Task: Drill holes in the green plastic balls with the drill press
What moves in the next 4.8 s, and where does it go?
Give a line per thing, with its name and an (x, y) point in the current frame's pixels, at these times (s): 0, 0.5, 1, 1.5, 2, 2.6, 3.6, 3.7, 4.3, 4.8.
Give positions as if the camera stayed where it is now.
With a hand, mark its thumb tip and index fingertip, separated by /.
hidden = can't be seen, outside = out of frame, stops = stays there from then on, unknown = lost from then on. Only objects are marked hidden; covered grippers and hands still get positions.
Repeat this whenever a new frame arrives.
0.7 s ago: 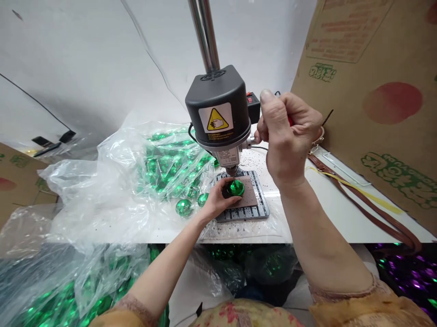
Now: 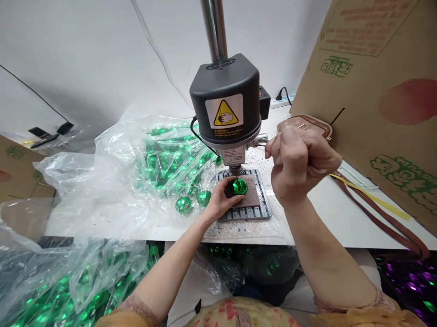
shiny green plastic ball: (240, 187) (239, 186) (239, 187) (236, 193) (244, 257) hidden hidden hidden hidden hidden
shiny green plastic ball: (204, 199) (204, 199) (204, 199) (204, 199) (204, 199) (203, 195) (230, 188) (232, 188) (241, 188) (242, 187)
left hand: (245, 195)/(238, 178) (246, 195)/(237, 179) (246, 196)/(237, 179) (243, 201)/(233, 187) (252, 276)/(249, 255) (206, 202)/(214, 194) (230, 191)/(224, 179) (232, 191)/(226, 178) (242, 193)/(236, 178) (246, 193)/(236, 178)
right hand: (286, 129)/(290, 166) (282, 145)/(289, 177) (277, 159)/(292, 183) (282, 100)/(290, 146) (287, 99)/(293, 145) (288, 104)/(289, 148) (289, 108)/(289, 153) (289, 108)/(289, 153) (287, 99)/(288, 146) (282, 89)/(289, 137)

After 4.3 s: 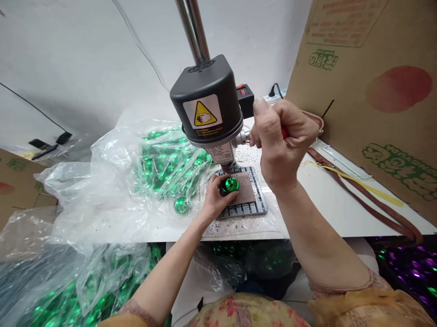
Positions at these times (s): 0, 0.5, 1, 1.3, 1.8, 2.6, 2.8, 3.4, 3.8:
shiny green plastic ball: (231, 185) (234, 185) (234, 184) (234, 185) (234, 184) (231, 188) (248, 241) hidden hidden
left hand: (237, 191)/(230, 176) (241, 191)/(231, 176) (241, 191)/(232, 176) (241, 191)/(232, 175) (242, 191)/(232, 176) (240, 193)/(229, 180) (255, 244)/(249, 224) (217, 206)/(229, 197) (200, 192)/(199, 190)
right hand: (257, 98)/(266, 142) (253, 89)/(265, 133) (262, 131)/(271, 164) (261, 140)/(275, 169) (259, 150)/(276, 175) (249, 91)/(268, 134) (245, 86)/(268, 130) (254, 97)/(267, 138) (255, 101)/(266, 142)

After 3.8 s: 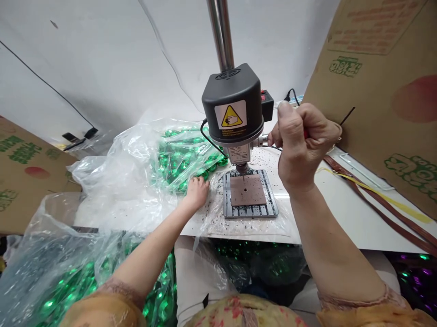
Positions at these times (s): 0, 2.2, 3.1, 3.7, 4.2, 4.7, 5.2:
drill press feed lever with red grip: (270, 140) (299, 129) (272, 140) (269, 142) stops
shiny green plastic ball: hidden hidden (211, 168) (231, 187) (235, 181) (241, 181) (244, 184)
left hand: (211, 191)/(210, 188) (339, 311)/(366, 322) (213, 178)/(217, 168) (226, 179)/(229, 176) (239, 182)/(228, 177) (246, 186)/(237, 175) (250, 190)/(241, 177)
right hand: (280, 106)/(287, 144) (293, 97)/(296, 134) (282, 112)/(284, 148) (285, 113)/(285, 150) (284, 113)/(290, 150) (286, 113)/(295, 150) (284, 115)/(290, 151)

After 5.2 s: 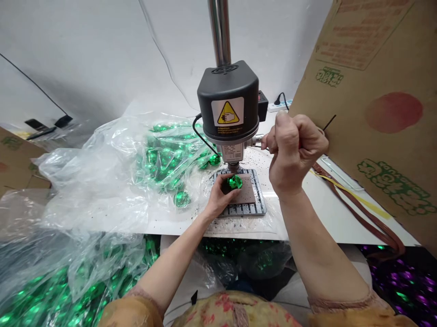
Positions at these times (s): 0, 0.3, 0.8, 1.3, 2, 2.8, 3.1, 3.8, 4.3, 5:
shiny green plastic ball: (214, 160) (214, 160) (214, 160) (214, 160) (214, 160) (214, 160) (215, 160) (221, 173) (232, 182) (236, 184)
left hand: (240, 189)/(232, 176) (242, 191)/(233, 177) (242, 191)/(233, 178) (242, 192)/(234, 178) (242, 191)/(234, 179) (238, 236)/(240, 225) (216, 165)/(219, 159) (219, 169)/(220, 165) (235, 184)/(230, 172) (241, 190)/(235, 176)
right hand: (280, 116)/(283, 151) (277, 93)/(284, 133) (280, 130)/(283, 163) (276, 144)/(284, 174) (269, 160)/(282, 181) (277, 103)/(285, 138) (278, 106)/(284, 142) (279, 107)/(284, 141) (279, 108)/(283, 144) (278, 114)/(283, 151)

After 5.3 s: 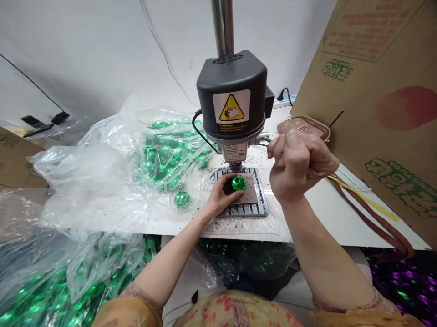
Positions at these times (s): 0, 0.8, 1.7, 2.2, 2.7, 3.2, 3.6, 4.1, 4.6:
shiny green plastic ball: (182, 200) (182, 200) (182, 200) (182, 200) (174, 192) (187, 184) (219, 181) (220, 183) (228, 179)
shiny green plastic ball: (238, 183) (238, 183) (248, 262) hidden hidden hidden hidden hidden hidden
left hand: (243, 190)/(236, 175) (244, 190)/(236, 175) (252, 274)/(258, 262) (201, 203)/(213, 196) (174, 205)/(178, 199) (195, 190)/(195, 179) (222, 177)/(217, 169) (221, 181)/(218, 174) (229, 180)/(223, 171)
right hand: (288, 133)/(290, 167) (279, 151)/(293, 178) (293, 101)/(297, 143) (291, 106)/(295, 145) (291, 109)/(290, 148) (292, 112)/(294, 150) (292, 111)/(295, 150) (294, 111)/(298, 151) (293, 115)/(295, 153)

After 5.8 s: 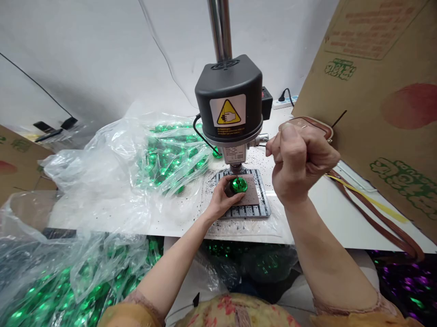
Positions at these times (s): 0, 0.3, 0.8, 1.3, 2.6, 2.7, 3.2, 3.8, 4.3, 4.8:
drill press feed lever with red grip: (268, 143) (267, 143) (266, 144) (266, 144) (260, 136) (260, 136) (260, 142) (257, 139) (268, 143) (274, 143)
shiny green plastic ball: (217, 153) (217, 153) (217, 153) (217, 153) (221, 150) (221, 149) (217, 151) (210, 181) (229, 185) (236, 187)
left hand: (245, 193)/(237, 178) (245, 192)/(237, 178) (245, 193)/(237, 178) (245, 193)/(237, 178) (222, 160)/(222, 147) (225, 160)/(226, 148) (223, 156)/(226, 146) (217, 178)/(219, 172) (235, 185)/(229, 174) (242, 192)/(235, 176)
right hand: (286, 126)/(288, 161) (284, 138)/(292, 169) (279, 149)/(291, 179) (285, 145)/(289, 178) (284, 110)/(287, 148) (286, 110)/(289, 148) (282, 114)/(292, 151) (284, 110)/(289, 148) (284, 112)/(285, 149) (284, 109)/(284, 148)

